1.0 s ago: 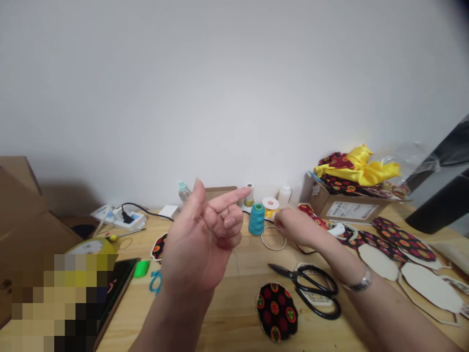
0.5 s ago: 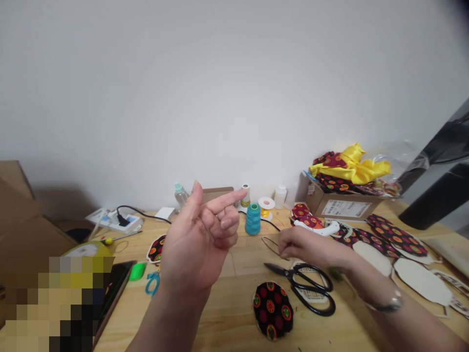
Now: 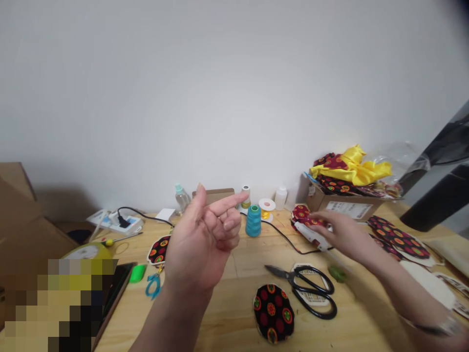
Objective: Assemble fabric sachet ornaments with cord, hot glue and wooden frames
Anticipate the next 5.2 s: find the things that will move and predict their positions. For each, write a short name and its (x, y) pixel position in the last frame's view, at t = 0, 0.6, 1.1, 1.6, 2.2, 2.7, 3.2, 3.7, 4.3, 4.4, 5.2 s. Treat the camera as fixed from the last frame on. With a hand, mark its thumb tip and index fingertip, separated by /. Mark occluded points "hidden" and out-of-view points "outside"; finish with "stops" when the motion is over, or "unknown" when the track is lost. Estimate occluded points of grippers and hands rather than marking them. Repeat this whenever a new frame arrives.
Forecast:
thin pale ring frame: (316, 244) (363, 239) stops
thin teal sewing thread: (231, 244) (230, 250) (238, 222) (257, 219) (259, 222) (259, 225) (260, 224) (262, 223) (273, 216) (273, 216) (268, 219)
left hand: (203, 187)/(248, 194) (197, 185)/(245, 193) (218, 188)/(257, 202) (236, 193)/(263, 200) (242, 196)/(261, 196) (253, 203)/(264, 197) (256, 203)/(266, 196) (255, 207)/(262, 199) (272, 214)/(269, 208) (274, 219)/(273, 216) (263, 225)/(265, 217)
right hand: (313, 224)/(308, 221) (249, 172)/(257, 162) (310, 219)/(301, 212) (278, 211)/(275, 234) (260, 233)/(249, 222) (260, 228)/(252, 227) (258, 229)/(253, 230) (262, 223)/(264, 235) (276, 217)/(278, 226) (276, 216)/(277, 224) (272, 222)/(272, 228)

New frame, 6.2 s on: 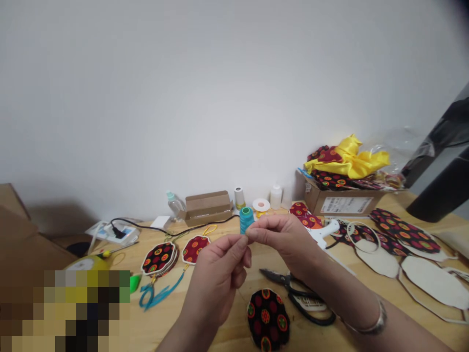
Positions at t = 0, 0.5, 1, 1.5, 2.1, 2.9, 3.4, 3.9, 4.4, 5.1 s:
large black scissors: (297, 292) (297, 292) (298, 289) (304, 246) (287, 262) (286, 263) (285, 261) (286, 255) (304, 291) (286, 323)
thin teal sewing thread: (245, 235) (250, 232) (246, 234) (244, 223) (238, 221) (251, 228) (251, 228) (249, 227) (226, 213) (229, 215)
left hand: (250, 236)/(251, 250) (249, 231)/(251, 234) (244, 233)/(246, 234) (241, 220)/(243, 221) (234, 221)/(238, 225) (250, 231)/(257, 233) (249, 230)/(257, 230) (248, 228)/(253, 233) (224, 212)/(225, 213) (227, 214)/(231, 218)
right hand: (246, 233)/(246, 240) (289, 267)/(289, 272) (321, 297)/(301, 286) (286, 272)/(280, 246) (285, 263)/(273, 287) (268, 278)/(271, 275) (266, 274)/(273, 278) (270, 268)/(275, 274) (319, 300)/(314, 290) (271, 273)/(262, 273)

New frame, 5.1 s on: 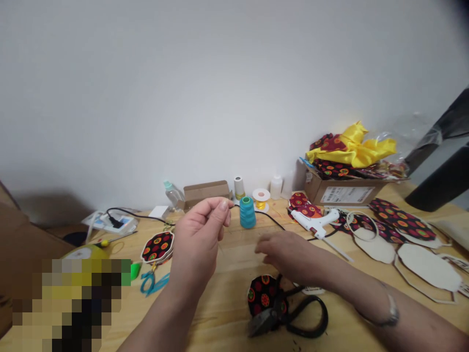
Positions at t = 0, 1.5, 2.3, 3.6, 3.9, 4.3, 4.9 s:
thin teal sewing thread: (229, 203) (249, 212) (248, 213) (262, 219) (264, 219) (254, 222) (253, 221)
left hand: (227, 202)/(231, 206) (243, 206)/(249, 210) (242, 207)/(246, 210) (261, 222)/(267, 228) (260, 220)/(265, 222) (256, 215)/(260, 227) (254, 216)/(257, 230)
right hand: (271, 260)/(262, 260) (263, 226)/(261, 237) (273, 235)/(265, 241) (266, 219)/(258, 215) (265, 219)/(269, 223) (252, 229)/(254, 229) (252, 221)/(256, 213)

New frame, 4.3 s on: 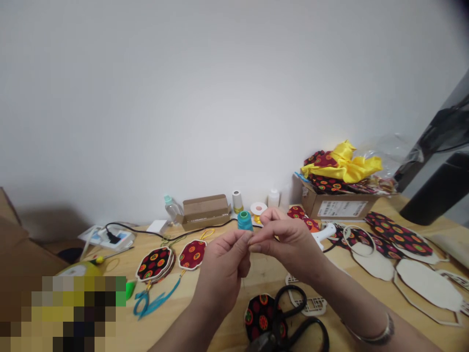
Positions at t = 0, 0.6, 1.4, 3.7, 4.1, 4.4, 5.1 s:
thin teal sewing thread: (250, 238) (249, 236) (252, 232) (241, 228) stops
left hand: (252, 231)/(256, 242) (251, 232)/(254, 246) (250, 231)/(264, 249) (240, 226)/(246, 226) stops
right hand: (249, 245)/(250, 245) (248, 237)/(252, 229) (254, 230)/(258, 238) unknown

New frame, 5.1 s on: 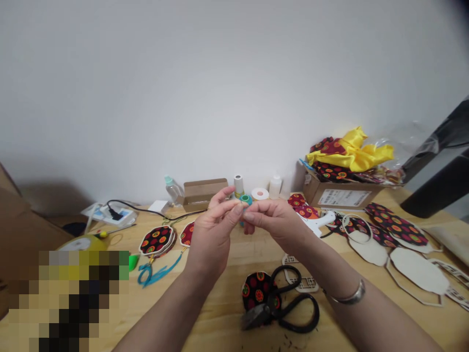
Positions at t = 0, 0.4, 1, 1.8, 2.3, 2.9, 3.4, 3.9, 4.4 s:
thin teal sewing thread: (244, 208) (236, 202) (223, 196) (240, 227) (219, 203) (248, 218) (251, 224) (254, 220) (257, 219)
left hand: (242, 206)/(249, 208) (228, 195)/(231, 196) (201, 185)/(202, 185) (219, 192)/(227, 192) (196, 189)/(197, 177) (239, 203)/(245, 197) (254, 213)/(255, 233) (253, 222)/(253, 234) (255, 221)/(255, 231)
right hand: (243, 214)/(248, 230) (248, 212)/(252, 225) (253, 209)/(255, 221) (254, 217)/(260, 232) (256, 220)/(259, 232) (256, 221)/(257, 231) (258, 218)/(257, 231) (256, 219)/(258, 228) (264, 213)/(263, 223)

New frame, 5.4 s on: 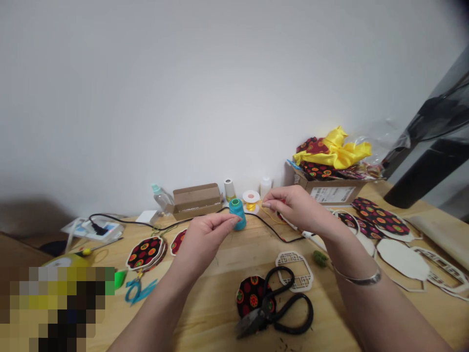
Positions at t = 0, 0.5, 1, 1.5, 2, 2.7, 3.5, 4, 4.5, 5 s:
large black scissors: (273, 307) (273, 307) (271, 308) (277, 316) (283, 268) (264, 249) (262, 243) (262, 243) (262, 240) (284, 268)
thin teal sewing thread: (251, 211) (237, 216) (233, 216) (233, 215) (232, 215) (233, 217) (232, 216) (232, 215) (231, 213) (223, 207)
left hand: (240, 218)/(243, 220) (237, 215)/(240, 215) (233, 214)/(237, 213) (232, 214)/(237, 212) (232, 215)/(237, 214) (234, 216)/(240, 216) (232, 214)/(238, 215) (232, 214)/(239, 213) (232, 213)/(238, 211) (219, 207)/(221, 203)
right hand: (265, 201)/(266, 211) (270, 216)/(269, 221) (281, 298)/(277, 296) (307, 313)/(282, 302) (287, 263)/(263, 284) (256, 248)/(250, 265) (249, 249)/(253, 258) (251, 247)/(257, 258) (250, 246)/(264, 257) (287, 272)/(294, 271)

